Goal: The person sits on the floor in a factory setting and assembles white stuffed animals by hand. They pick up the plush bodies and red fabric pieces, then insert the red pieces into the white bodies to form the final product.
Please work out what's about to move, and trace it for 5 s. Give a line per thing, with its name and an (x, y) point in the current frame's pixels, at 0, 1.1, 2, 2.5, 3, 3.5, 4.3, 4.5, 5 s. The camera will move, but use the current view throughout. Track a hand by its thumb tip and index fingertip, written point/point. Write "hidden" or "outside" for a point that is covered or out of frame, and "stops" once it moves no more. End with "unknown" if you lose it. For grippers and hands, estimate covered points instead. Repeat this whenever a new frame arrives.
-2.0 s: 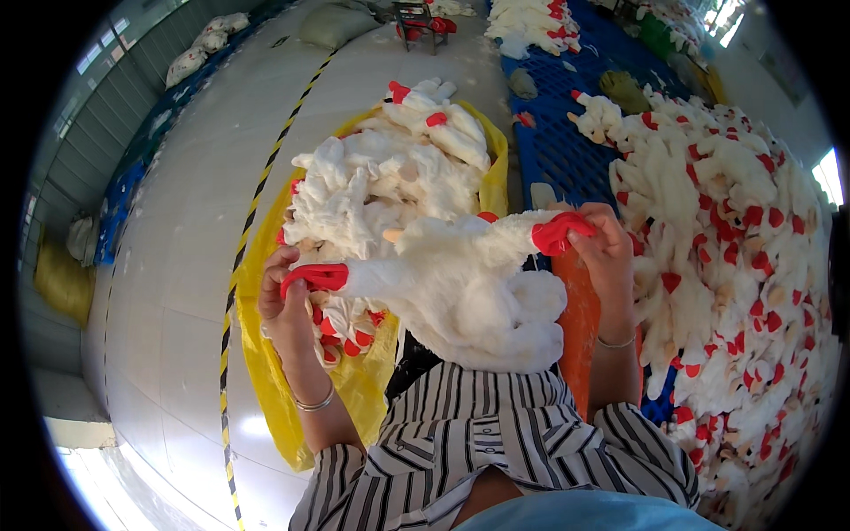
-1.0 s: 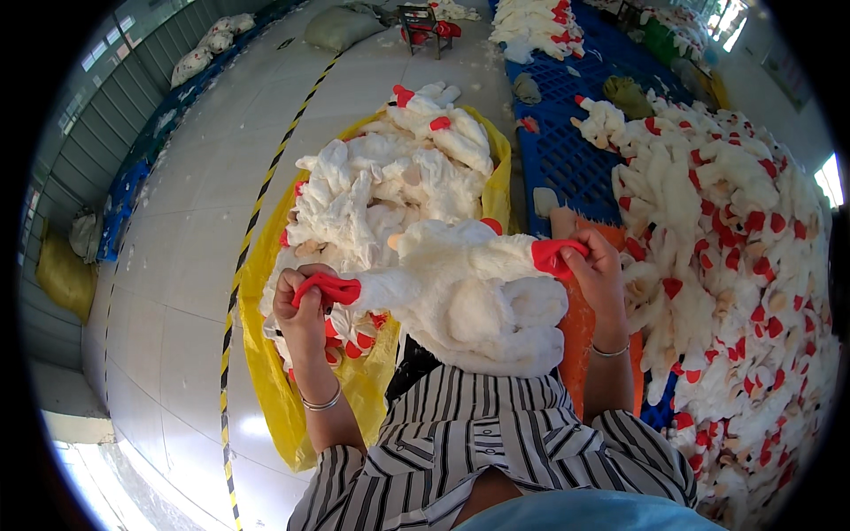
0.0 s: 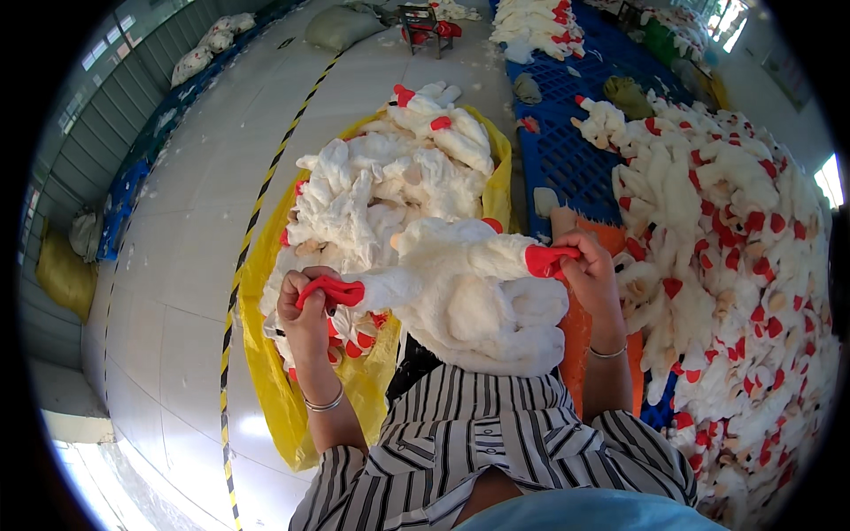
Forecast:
white plush toy skin with red paws: (445, 259) (447, 256) (450, 252) (451, 253) (443, 256) (443, 254) (453, 249) (481, 244) (455, 253)
left hand: (319, 288)/(311, 293) (323, 291)/(315, 294) (333, 289)/(324, 289) (346, 293)/(338, 293) (346, 299)/(337, 300) (348, 298)/(339, 298) (328, 311)/(322, 307) (353, 299)/(346, 295) (371, 312)/(362, 309)
right hand: (566, 258)/(556, 247) (559, 262)/(553, 250) (712, 231)/(728, 193) (461, 339)/(453, 326) (453, 367)/(446, 356) (458, 360)/(451, 349) (652, 160)/(653, 149) (755, 124)/(755, 100) (495, 299)/(489, 289)

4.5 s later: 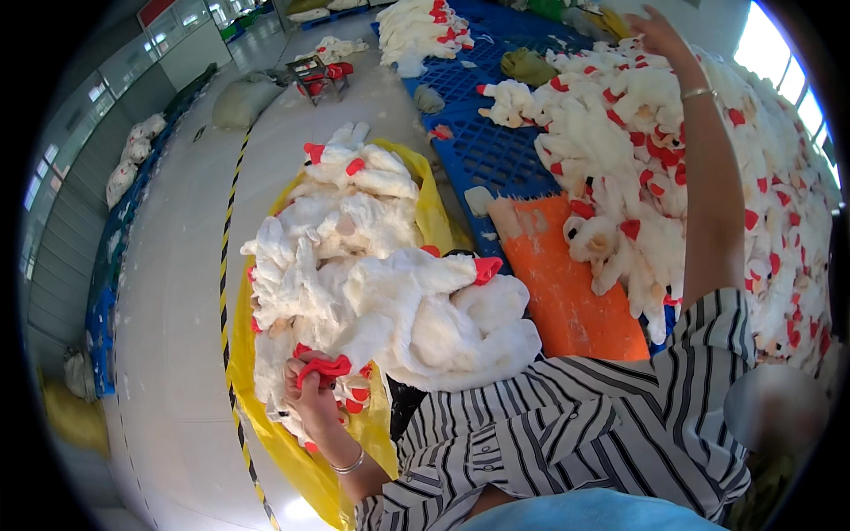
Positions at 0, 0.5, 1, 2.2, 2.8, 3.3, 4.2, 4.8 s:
white plush toy skin with red paws: (396, 285) (376, 305) (381, 312) (369, 305) stops
left hand: (313, 382)/(306, 380) (334, 386)/(325, 387) (434, 406)/(437, 389) (171, 338)/(182, 279) (370, 356)/(348, 335) (352, 404)/(343, 391) (337, 392)/(336, 373) (341, 385)/(340, 372)
right hand: (616, 32)/(606, 10) (438, 324)/(430, 317) (432, 330)/(432, 321) (410, 114)/(380, 132) (421, 304)/(414, 286) (463, 257)/(460, 251) (456, 251)/(456, 256) (457, 256)/(456, 260)

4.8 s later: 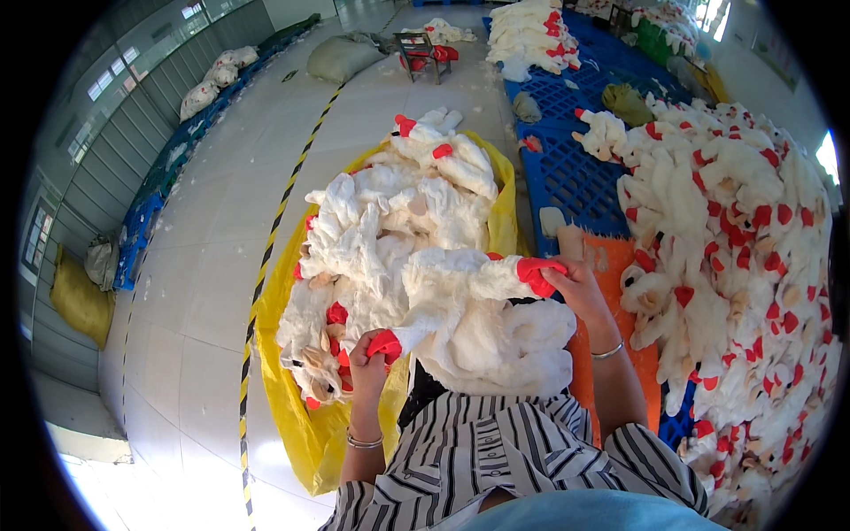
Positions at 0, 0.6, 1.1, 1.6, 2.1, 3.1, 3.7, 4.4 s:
right hand: (544, 270)/(540, 274) (542, 273)/(537, 275) (536, 278)/(531, 281) (529, 283)/(524, 283) (528, 284)/(523, 285) (524, 288)/(520, 288) (522, 292)/(518, 290) (519, 294)/(515, 293)

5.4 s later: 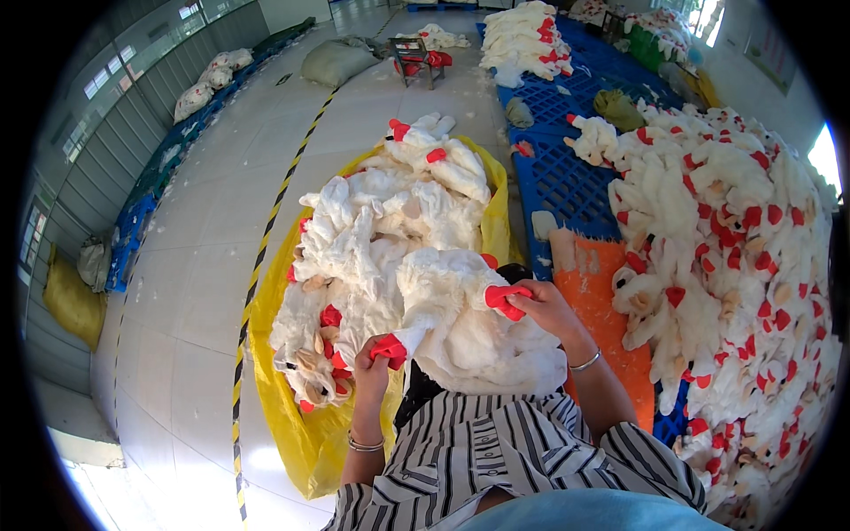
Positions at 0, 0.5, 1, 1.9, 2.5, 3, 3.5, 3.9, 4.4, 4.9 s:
left hand: (387, 349)/(392, 340) (388, 348)/(393, 338) (389, 348)/(393, 340) (374, 323)/(381, 308) (363, 312)/(372, 298) (361, 313)/(369, 301) (365, 314)/(374, 301) stops
right hand: (511, 298)/(505, 298) (510, 299)/(505, 298) (509, 300)/(504, 299) (502, 265)/(497, 262) (475, 252)/(474, 250) (464, 256)/(464, 255) (472, 260)/(469, 257) (480, 260)/(474, 254) (484, 260)/(478, 247) (488, 256)/(486, 246)

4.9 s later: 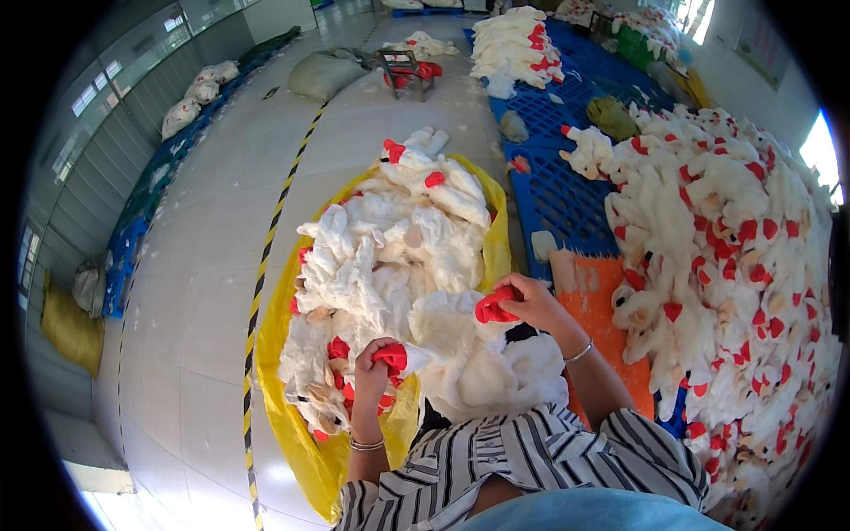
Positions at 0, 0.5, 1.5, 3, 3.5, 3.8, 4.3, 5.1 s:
white plush toy skin with red paws: (446, 328) (454, 325) (475, 327) (489, 344) stops
left hand: (386, 355)/(395, 344) (401, 352)/(402, 335) (360, 331)/(365, 317) (491, 315)/(497, 307) stops
right hand: (501, 303)/(498, 292) (516, 292)/(517, 297) (586, 273)/(578, 266) (516, 301)/(523, 292) (520, 297)/(525, 291) (519, 297)/(524, 291) (518, 299)/(521, 293) (514, 299)/(516, 293)

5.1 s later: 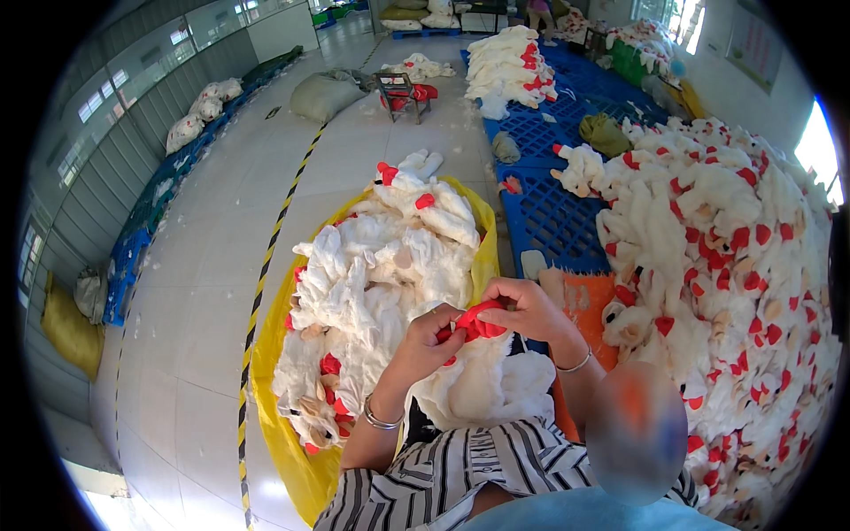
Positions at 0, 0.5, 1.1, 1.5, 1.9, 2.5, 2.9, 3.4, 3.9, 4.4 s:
right hand: (483, 316)/(486, 310) (565, 176)/(557, 163) (579, 142)/(581, 153) (560, 197)/(565, 205) (541, 224)/(544, 228) (522, 255)/(521, 258) (518, 261)/(517, 264) (516, 269)/(514, 270) (514, 275)/(512, 277) (511, 280)/(509, 281)

